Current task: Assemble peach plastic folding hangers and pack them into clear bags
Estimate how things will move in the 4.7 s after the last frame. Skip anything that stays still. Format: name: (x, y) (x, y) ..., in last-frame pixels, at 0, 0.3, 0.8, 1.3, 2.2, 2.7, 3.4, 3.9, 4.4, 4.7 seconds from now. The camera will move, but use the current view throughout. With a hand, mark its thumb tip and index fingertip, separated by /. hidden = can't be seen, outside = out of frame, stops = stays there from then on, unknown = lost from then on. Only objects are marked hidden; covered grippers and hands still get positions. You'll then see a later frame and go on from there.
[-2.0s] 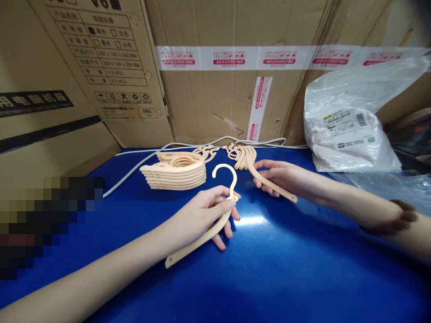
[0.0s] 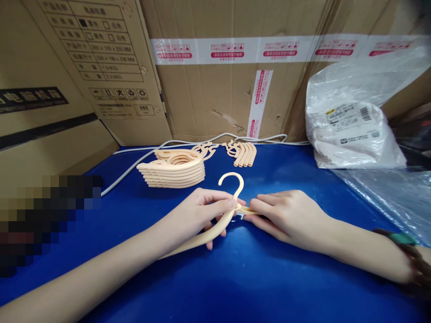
peach folding hanger with hook: (224, 222) (224, 221) (226, 220) (225, 217) (229, 217) (229, 215) (231, 215) (234, 214) (239, 214) (239, 213)
curved peach hanger arm: (246, 210) (247, 209) (245, 206) (247, 210) (247, 216) (246, 216) (248, 220) (247, 219) (259, 216) (255, 215)
left hand: (242, 203)/(249, 208) (242, 202)/(246, 210) (244, 207)/(247, 213) (243, 201)/(250, 203) (246, 209)/(240, 213) (244, 207)/(244, 215) (242, 209)/(243, 224) (243, 211)/(244, 226) (246, 220)/(239, 221) (243, 217)/(235, 222)
right hand: (248, 215)/(258, 219) (247, 213)/(256, 215) (250, 213)/(252, 213) (250, 217)/(257, 218) (250, 225)/(257, 223) (248, 223)/(261, 225) (248, 225)/(265, 228) (248, 225)/(263, 228) (250, 220)/(260, 221) (257, 208)/(259, 209)

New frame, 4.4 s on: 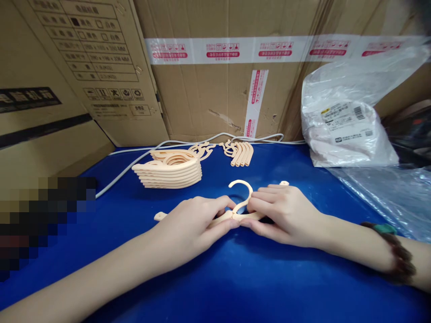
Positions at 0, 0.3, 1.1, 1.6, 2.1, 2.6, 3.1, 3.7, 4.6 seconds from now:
peach folding hanger with hook: (234, 214) (234, 212) (235, 212) (246, 212) (247, 213) (246, 206) (246, 205) (253, 203) (248, 202)
curved peach hanger arm: (253, 215) (249, 214) (250, 182) (237, 177) (237, 177) (237, 183) (237, 189) hidden hidden
left hand: (240, 220)/(234, 220) (238, 217)/(230, 222) (234, 219)/(227, 221) (241, 233)/(241, 219) (238, 231)/(238, 226) (233, 215)/(227, 216) (229, 214)/(233, 216) (235, 216)/(235, 210) (227, 213)/(229, 205)
right hand: (244, 219)/(255, 220) (251, 207)/(253, 208) (248, 212)/(238, 204) (245, 201)/(247, 202) (253, 197)/(252, 200) (261, 193)/(253, 197) (263, 193)/(247, 196) (247, 172)/(243, 167) (227, 140)/(234, 141)

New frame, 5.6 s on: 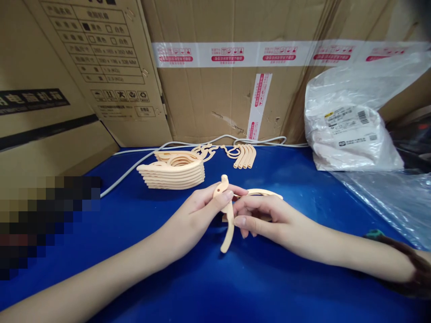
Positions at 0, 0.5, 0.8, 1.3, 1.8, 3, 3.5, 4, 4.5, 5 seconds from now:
peach folding hanger with hook: (263, 196) (242, 202) (240, 201) (257, 189) stops
small peach hanger clip: (228, 212) (206, 196) (207, 195) (207, 193) (207, 195) (228, 199) (224, 206) (223, 209) stops
left hand: (236, 190)/(253, 197) (222, 175)/(228, 192) (224, 171)/(229, 193) (222, 171)/(228, 191) (220, 173)/(227, 192) (226, 195)/(220, 218) (234, 214)/(212, 217) (234, 215)/(214, 215) (232, 213)/(213, 215) (232, 212)/(214, 219)
right hand: (232, 222)/(232, 229) (245, 211)/(245, 210) (241, 213)/(244, 214) (244, 213)/(245, 215) (246, 216)/(245, 218) (246, 211)/(233, 201) (245, 215)/(233, 204) (244, 217)/(236, 209) stops

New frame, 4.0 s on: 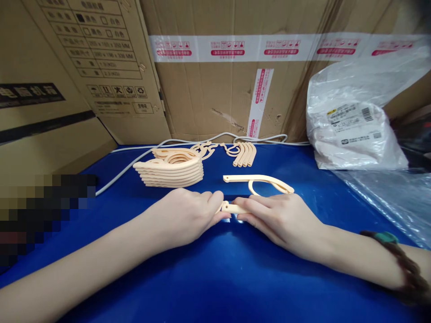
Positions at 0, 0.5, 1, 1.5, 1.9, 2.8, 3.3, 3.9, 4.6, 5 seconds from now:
peach folding hanger with hook: (257, 190) (257, 191) (260, 189) (257, 189) (256, 191) (252, 191) (255, 189) (249, 194) stops
left hand: (232, 214)/(211, 215) (230, 212)/(210, 214) (230, 211)/(211, 219) (226, 217)/(208, 219) (230, 214)/(208, 215) (225, 217)/(209, 219) (228, 214)/(208, 215) (228, 216)/(206, 215) (227, 216)/(209, 215) (221, 216)/(207, 220)
right hand: (243, 217)/(234, 208) (242, 215)/(235, 209) (245, 214)/(235, 206) (242, 218)/(231, 206) (242, 217)/(230, 207) (240, 220)/(231, 213) (242, 217)/(230, 207) (238, 219)/(233, 225) (241, 221)/(232, 221) (240, 220)/(230, 213)

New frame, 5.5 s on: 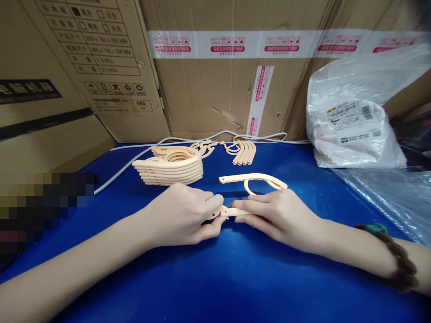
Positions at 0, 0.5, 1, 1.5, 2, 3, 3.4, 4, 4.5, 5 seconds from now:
peach folding hanger with hook: (251, 190) (251, 190) (247, 191) (247, 188) (252, 216) (252, 216) (252, 218) (244, 206) (227, 228) (222, 232)
small peach hanger clip: (215, 214) (215, 217) (215, 206) (214, 205) (216, 234) (227, 238) (227, 237) (232, 204) (227, 193) (231, 197)
left hand: (220, 214)/(206, 220) (220, 215)/(208, 221) (218, 203)/(207, 213) (219, 201)/(207, 210) (211, 231)/(220, 229) (230, 214)/(232, 211) (239, 259)/(234, 231) (226, 203)/(224, 207) (227, 206)/(220, 201) (223, 205)/(223, 205)
right hand: (239, 218)/(229, 211) (240, 218)/(231, 214) (242, 208)/(231, 196) (250, 178)/(248, 183) (245, 182)/(242, 190) (247, 182)/(240, 182) (246, 182)/(240, 185) (243, 189)/(246, 207) (240, 235)/(237, 232) (241, 235)/(242, 237)

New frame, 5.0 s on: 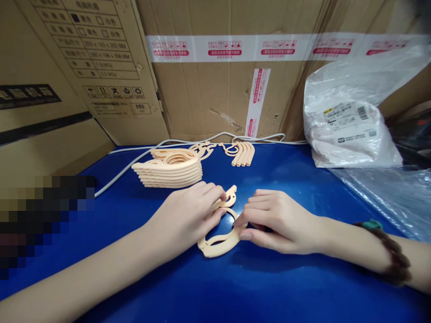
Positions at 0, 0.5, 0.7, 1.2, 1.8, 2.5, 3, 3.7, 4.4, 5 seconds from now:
peach folding hanger with hook: (221, 233) (226, 234) (228, 234) (224, 231) (223, 235) (222, 236) (222, 234) (216, 218) (235, 215) (238, 210)
small peach hanger clip: (230, 199) (232, 199) (232, 199) (230, 198) (230, 201) (228, 202) (229, 202) (223, 193) hidden hidden
small peach hanger clip: hidden hidden hidden hidden (205, 150) (204, 149) (255, 130) (265, 191) (260, 193) (259, 199)
left hand: (222, 207)/(222, 207) (225, 208)/(227, 206) (225, 207)/(226, 205) (220, 205)/(221, 206) (220, 210)/(220, 210) (218, 210)/(219, 211) (215, 210)/(219, 207) (211, 197)/(216, 196) (237, 225)/(229, 228) (239, 221)/(232, 224)
right hand: (239, 237)/(240, 238) (241, 204)/(244, 215) (229, 168)/(225, 169) (177, 156)/(176, 157) (207, 151)/(198, 149) (207, 153)/(202, 146) (260, 119)/(259, 128) (263, 202)/(255, 198) (262, 200)/(257, 200) (258, 207)/(256, 212)

